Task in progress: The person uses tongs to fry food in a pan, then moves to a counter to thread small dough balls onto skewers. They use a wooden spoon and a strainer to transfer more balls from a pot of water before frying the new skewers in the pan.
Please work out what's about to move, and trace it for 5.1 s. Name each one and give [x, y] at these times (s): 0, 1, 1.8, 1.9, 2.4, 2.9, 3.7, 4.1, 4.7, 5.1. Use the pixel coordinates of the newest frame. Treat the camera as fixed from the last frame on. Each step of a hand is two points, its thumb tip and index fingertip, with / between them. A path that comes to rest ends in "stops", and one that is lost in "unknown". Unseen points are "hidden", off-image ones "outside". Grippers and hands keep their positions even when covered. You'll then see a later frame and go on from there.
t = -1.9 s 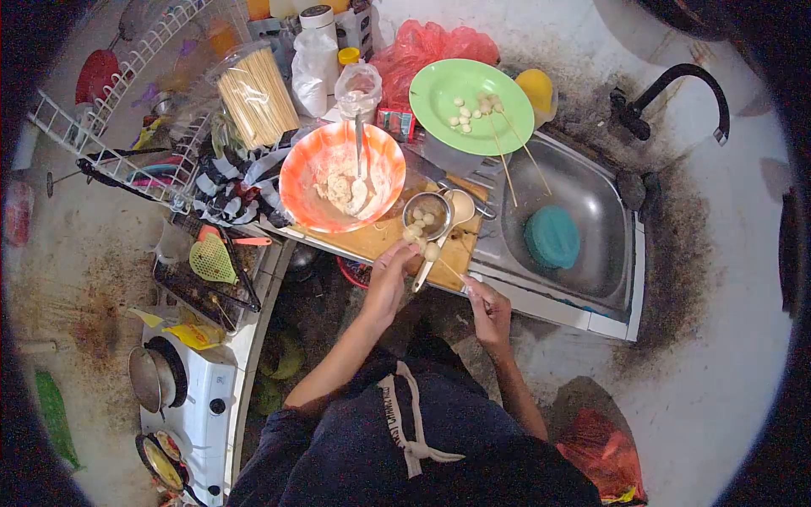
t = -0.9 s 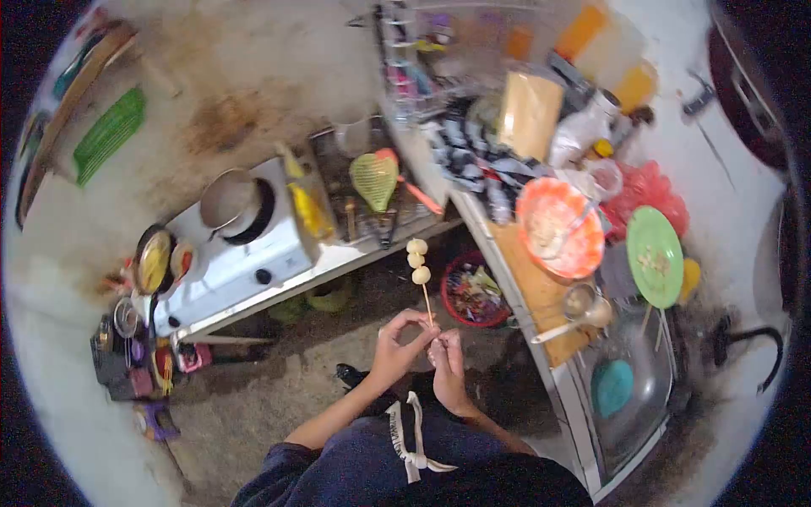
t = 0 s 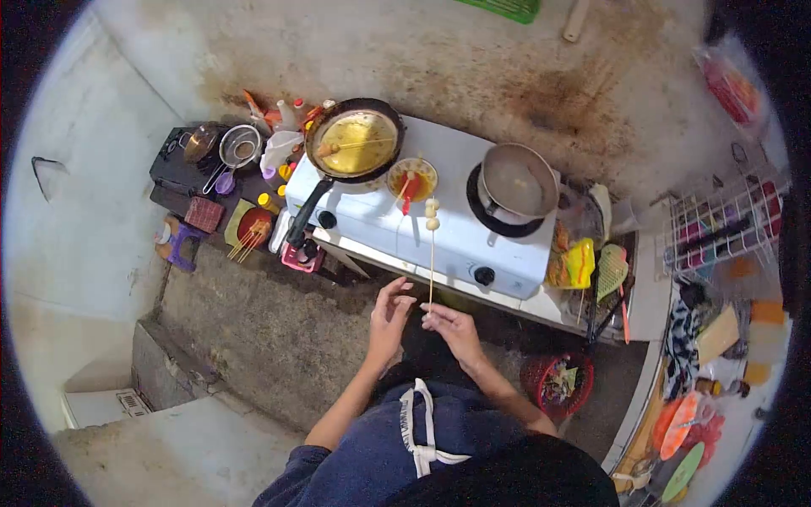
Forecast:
skewer with pale dough balls: [432, 238] [419, 187] stops
left hand: [408, 301]/[404, 279] [370, 232]/[374, 222] [349, 230]/[366, 218] [353, 232]/[372, 215] [457, 272]/[485, 273] [581, 354]/[586, 355] [619, 354]/[622, 351] [634, 406]/[632, 406] [623, 464]/[623, 456] [618, 477]/[616, 466]
right hand: [431, 318]/[424, 308] [407, 235]/[406, 231] [356, 247]/[360, 236] [356, 238]/[366, 226] [422, 295]/[462, 271] [585, 350]/[607, 344] [641, 364]/[641, 356] [629, 405]/[636, 400] [620, 485]/[615, 486] [619, 500]/[622, 504]

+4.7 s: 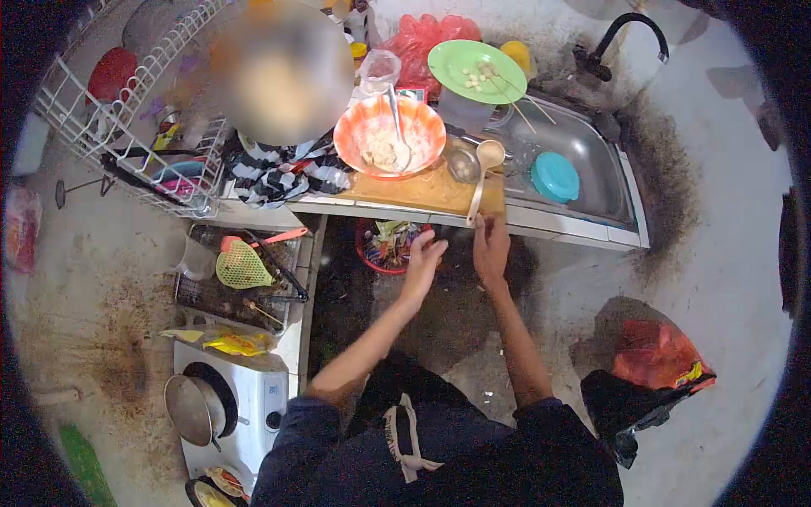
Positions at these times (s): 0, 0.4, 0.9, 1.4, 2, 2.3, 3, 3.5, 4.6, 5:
small metal strainer: [464, 166] [464, 166] [464, 166] [462, 159] [439, 238] [299, 352] [210, 505] [201, 493] [197, 481] [193, 460]
cream ladle spoon: [484, 170] [484, 170] [484, 170] [486, 167] [492, 242] [360, 322] [170, 413] [177, 415] [192, 442] [191, 440]
left hand: [439, 244]/[433, 233] [471, 223]/[457, 218] [485, 216]/[491, 213] [456, 194]/[466, 205] [418, 308]/[429, 296] [316, 420]/[325, 413] outside outside [230, 503]/[231, 501] [224, 486]/[227, 484]
right hand: [482, 219]/[486, 220] [515, 189]/[523, 177] [488, 214]/[492, 211] [477, 189]/[488, 193] [510, 273]/[508, 271] [394, 336]/[393, 338] [172, 407]/[170, 401] [176, 411]/[174, 407] [189, 440]/[187, 434] [184, 437]/[186, 431]

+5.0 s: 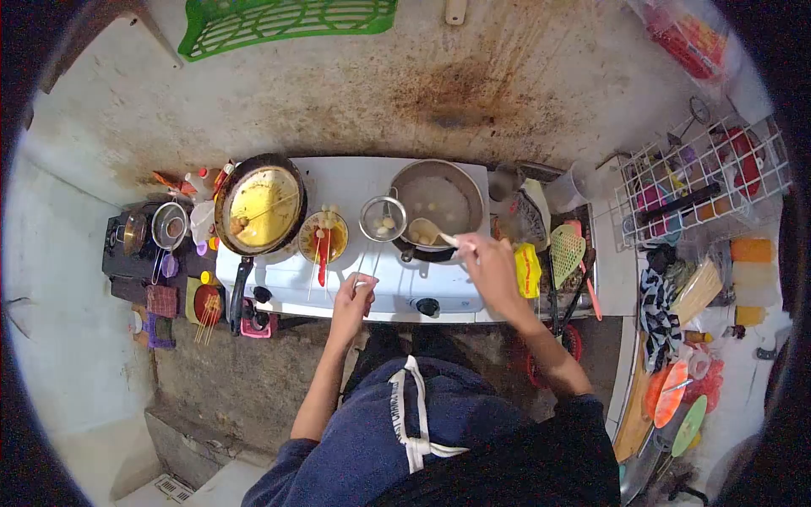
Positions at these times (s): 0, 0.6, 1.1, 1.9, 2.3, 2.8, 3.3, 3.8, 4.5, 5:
small metal strainer: [383, 219] [413, 206] [413, 198] [395, 183] [394, 183] [404, 181] [409, 182] [424, 191] [405, 180] [401, 182]
cream ladle spoon: [435, 234] [460, 195] [446, 179] [423, 220] [427, 231] [436, 239] [444, 230] [446, 181] [457, 201] [431, 222]
left hand: [371, 281]/[373, 284] [398, 260]/[397, 264] [395, 249]/[397, 256] [381, 239]/[379, 245] [379, 240]/[379, 245] [384, 234]/[386, 239] [389, 238]/[389, 241] [402, 247]/[404, 252] [384, 236]/[388, 242] [382, 239]/[382, 245]
right hand: [465, 246]/[464, 242] [511, 199]/[505, 196] [484, 229]/[482, 217] [443, 221]/[447, 217] [451, 236]/[452, 230] [457, 271]/[455, 257] [486, 233]/[484, 228] [489, 212]/[485, 196] [477, 213]/[474, 204] [460, 211]/[464, 211]

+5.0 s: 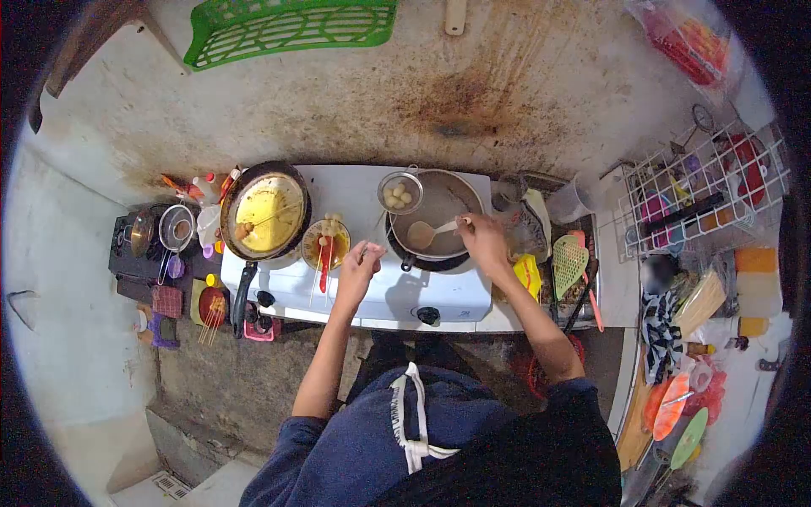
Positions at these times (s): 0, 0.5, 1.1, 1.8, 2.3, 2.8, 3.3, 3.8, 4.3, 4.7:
small metal strainer: [400, 193] [396, 196] [388, 198] [384, 197] [390, 200] [390, 203] [395, 210] [412, 214] [464, 212] [585, 316]
cream ladle spoon: [431, 232] [464, 211] [448, 207] [414, 226] [422, 242] [422, 248] [446, 233] [430, 206] [526, 205] [631, 351]
left hand: [381, 249]/[381, 254] [379, 250]/[380, 256] [373, 253]/[375, 259] [368, 251]/[372, 258] [375, 254]/[377, 260] [376, 259]/[378, 263] [380, 264]/[381, 270] [388, 266]/[389, 270] [416, 268]/[421, 270] [533, 355]/[531, 357]
right hand: [459, 221]/[464, 221] [495, 200]/[497, 202] [466, 198]/[468, 196] [429, 218]/[431, 215] [444, 267]/[441, 257] [438, 286]/[434, 270] [490, 237]/[483, 232] [455, 276]/[452, 257] [585, 288]/[574, 269] [626, 419]/[627, 403]

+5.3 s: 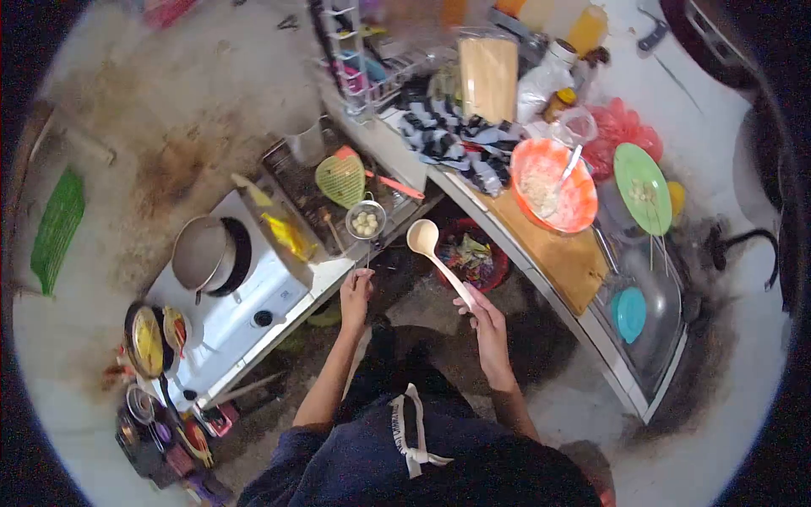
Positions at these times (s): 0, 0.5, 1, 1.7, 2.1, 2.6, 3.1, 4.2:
small metal strainer: [366, 221] [533, 258] [582, 235] stops
cream ladle spoon: [433, 255] [588, 273] [594, 252] stops
left hand: [367, 273]/[374, 275] [491, 300]/[489, 305] [556, 280]/[554, 279] [536, 257]/[542, 262] [511, 268]/[520, 271] [453, 324]/[442, 297] [301, 392]/[305, 369] [316, 341]/[333, 327]
right hand: [475, 305]/[466, 285] [591, 344]/[592, 322] [584, 304]/[594, 292] [577, 304]/[579, 303] [574, 306]/[577, 306] [454, 298]/[435, 279] [292, 370]/[286, 342] [332, 256]/[350, 227]

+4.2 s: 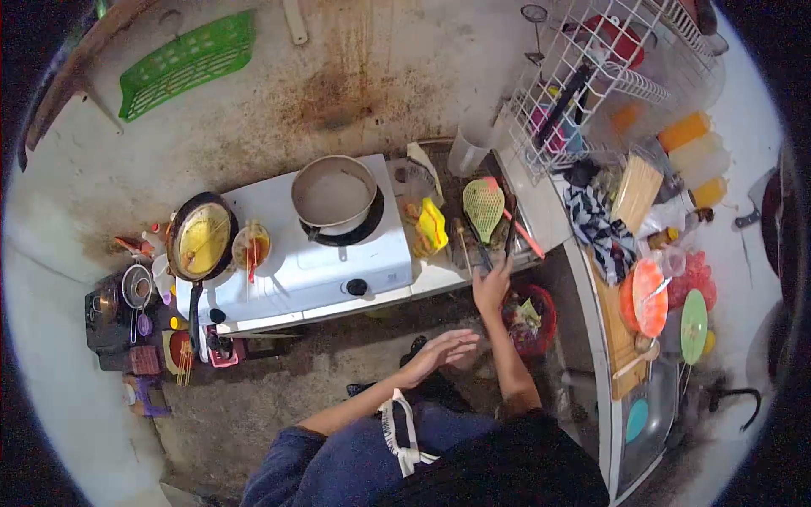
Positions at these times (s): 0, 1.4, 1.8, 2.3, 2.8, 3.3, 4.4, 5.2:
black tongs: [504, 241] [214, 233] [215, 218] [216, 224] [215, 231] [209, 217] [219, 210] [221, 224]
skewer with browned dough balls: [195, 252] [195, 252] [195, 252] [195, 256] [199, 259] [178, 244] [178, 259] [178, 259]
left hand: [454, 339]/[468, 332] [173, 363]/[174, 352] [171, 365]/[172, 357] [175, 371]/[174, 363] [176, 378]/[176, 369] [179, 371]/[181, 362] stops
right hand: [474, 269]/[502, 254] [197, 251]/[199, 227] [199, 219]/[212, 210] [200, 212]/[215, 208] [195, 217]/[209, 210] [198, 228]/[189, 210] [201, 231]/[214, 217] [207, 229]/[224, 224]

